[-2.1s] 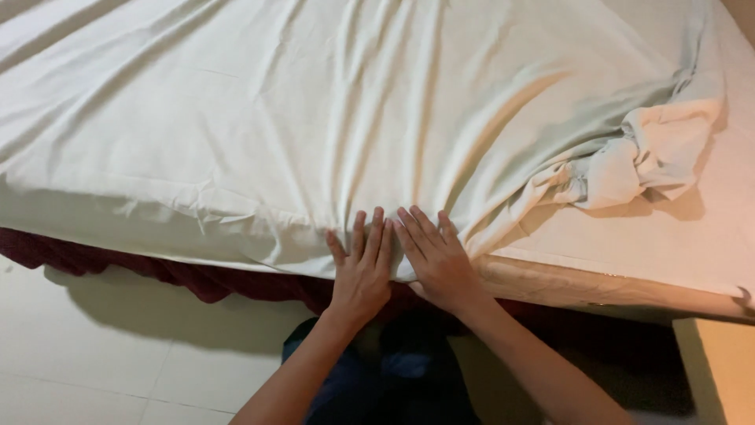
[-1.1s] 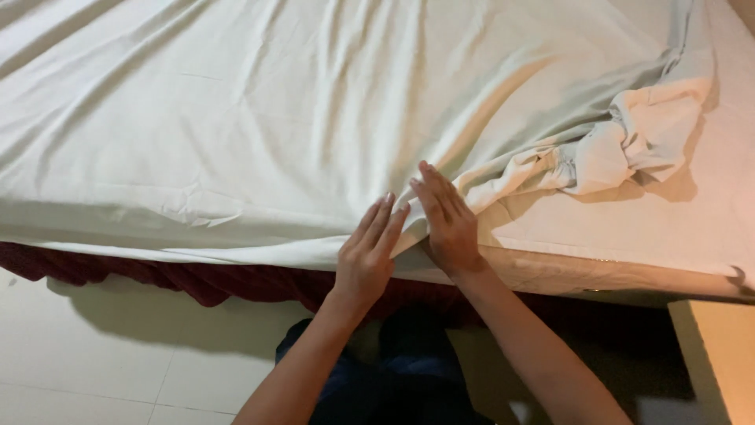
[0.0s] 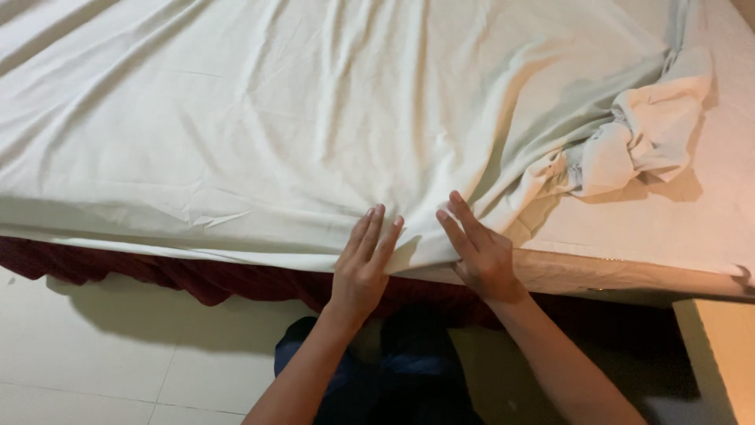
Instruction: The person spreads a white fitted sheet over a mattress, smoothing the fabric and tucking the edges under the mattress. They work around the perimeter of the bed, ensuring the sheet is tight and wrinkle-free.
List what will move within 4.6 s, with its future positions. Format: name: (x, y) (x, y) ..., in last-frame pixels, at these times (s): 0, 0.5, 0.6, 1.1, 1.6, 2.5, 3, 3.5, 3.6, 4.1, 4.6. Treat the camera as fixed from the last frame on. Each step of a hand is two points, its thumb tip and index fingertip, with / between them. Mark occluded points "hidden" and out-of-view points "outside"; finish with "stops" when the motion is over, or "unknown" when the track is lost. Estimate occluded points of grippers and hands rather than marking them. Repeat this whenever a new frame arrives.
white fitted sheet: (334, 120) (329, 126) (327, 123) (325, 125) (317, 132) (313, 138) (314, 137) (321, 140) (324, 141) (327, 142) (320, 130)
left hand: (378, 246)/(398, 217) (381, 269)/(388, 228) (380, 268)/(390, 234) (424, 253)/(433, 220) (414, 276)/(420, 240) (411, 307)/(417, 266) (422, 280)/(421, 240) (442, 292)/(451, 258) (445, 293)/(451, 260) (445, 307)/(460, 267) (421, 248)/(429, 210)
right hand: (459, 240)/(442, 211) (460, 267)/(434, 243) (458, 266)/(435, 247) (441, 250)/(440, 235) (458, 273)/(447, 254) (425, 257)/(416, 242) (431, 271)/(426, 247) (497, 247)/(487, 232) (497, 264)/(485, 249) (499, 293)/(485, 262) (445, 249)/(443, 216)

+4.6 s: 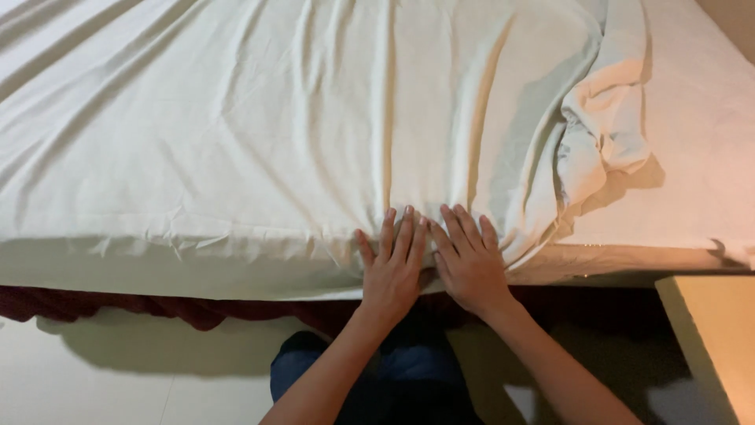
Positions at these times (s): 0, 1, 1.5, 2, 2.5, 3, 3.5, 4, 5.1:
white fitted sheet: (307, 145) (297, 155) (302, 145) (300, 142) (306, 130) (332, 123) (334, 127) (334, 119) (346, 120)
left hand: (414, 254)/(419, 216) (479, 301)/(477, 239) (495, 295)/(470, 226) (453, 281)/(449, 223) (494, 280)/(484, 212) (512, 273)/(499, 200) (490, 239)/(499, 216) (481, 233)/(485, 218) (521, 233)/(512, 194)
right hand: (438, 253)/(433, 220) (515, 259)/(501, 241) (500, 245)/(492, 206) (501, 252)/(495, 212) (524, 255)/(492, 208) (520, 226)/(508, 207) (543, 228)/(534, 215) (541, 195)/(536, 177) (559, 208)/(556, 189)

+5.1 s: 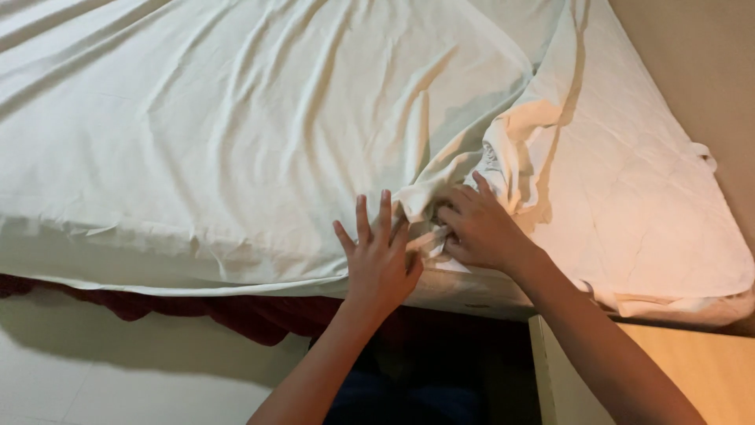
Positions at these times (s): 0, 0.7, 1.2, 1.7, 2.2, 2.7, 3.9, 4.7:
white fitted sheet: (242, 142) (231, 138) (245, 147) (272, 163) (277, 172) (276, 165) (300, 166) (257, 171)
left hand: (414, 258)/(407, 220) (430, 258)/(431, 226) (426, 267)/(423, 231) (475, 310)/(480, 280) (471, 329)/(481, 299) (493, 323)/(498, 307) (459, 332)/(442, 304) (408, 363)/(397, 311)
right hand: (447, 236)/(444, 219) (437, 213)/(436, 197) (488, 266)/(466, 237) (547, 309)/(516, 254) (564, 304)/(528, 268) (569, 271)/(534, 241) (482, 316)/(506, 327) (438, 315)/(467, 292)

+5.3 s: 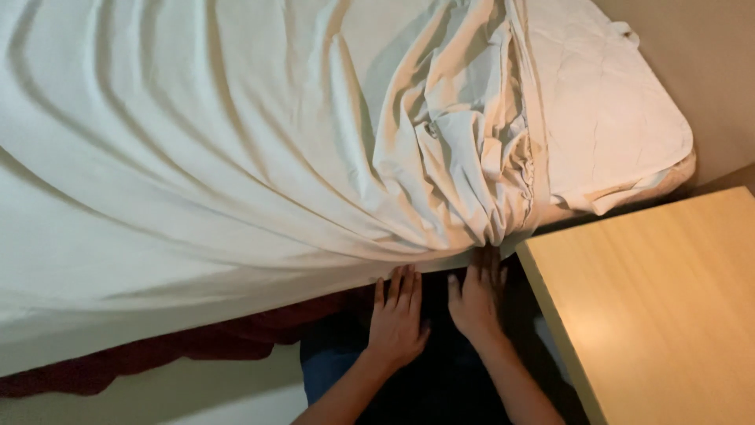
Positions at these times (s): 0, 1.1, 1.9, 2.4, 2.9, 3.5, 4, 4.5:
white fitted sheet: (224, 159) (205, 173) (228, 173) (245, 160) (239, 161) (230, 164) (263, 153) (338, 141)
left hand: (429, 328)/(415, 275) (464, 315)/(470, 285) (471, 317)/(493, 270) (476, 304)/(496, 276) (486, 302)/(499, 281) (466, 307)/(474, 281) (463, 317)/(474, 292) (575, 265)/(581, 214)
right hand: (452, 275)/(480, 243) (460, 291)/(462, 270) (548, 235)/(525, 227) (541, 198)/(518, 184) (568, 204)/(531, 178) (615, 192)/(567, 173) (618, 206)/(578, 172) (633, 212)/(605, 181)

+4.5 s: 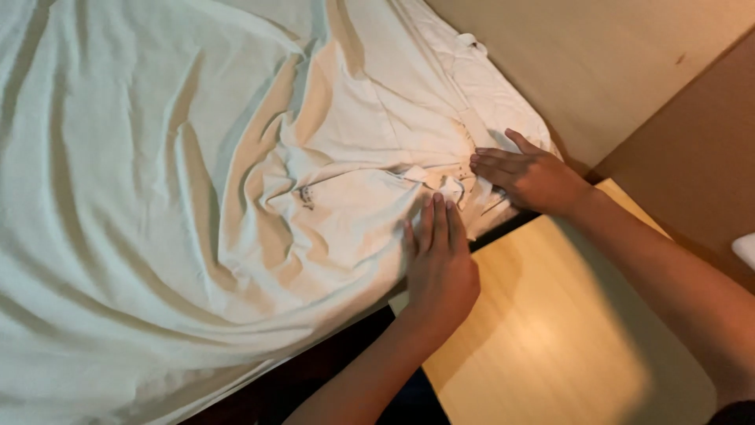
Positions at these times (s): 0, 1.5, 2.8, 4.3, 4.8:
white fitted sheet: (189, 201) (214, 175) (231, 165) (258, 162) (312, 145)
left hand: (466, 257)/(456, 207) (523, 212)/(523, 190) (515, 219)/(543, 194) (494, 207)/(503, 161) (551, 243)/(572, 209)
right hand: (508, 187)/(475, 165) (561, 162)/(554, 145) (583, 189)/(575, 166) (583, 212)/(591, 205) (574, 237)/(588, 213)

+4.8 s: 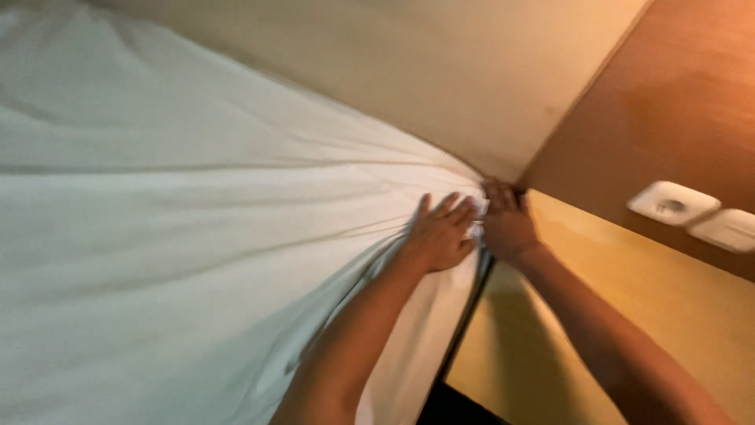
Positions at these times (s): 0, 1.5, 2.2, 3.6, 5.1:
white fitted sheet: (218, 242) (277, 238) (278, 238) (271, 240) (303, 227)
left hand: (473, 241)/(476, 206) (460, 250)/(471, 217) (452, 255)/(470, 216) (459, 245)/(461, 217) (460, 241)/(480, 205)
right hand: (487, 227)/(487, 203) (469, 244)/(491, 231) (466, 239)/(467, 225) (462, 244)/(467, 240) (456, 222)/(492, 222)

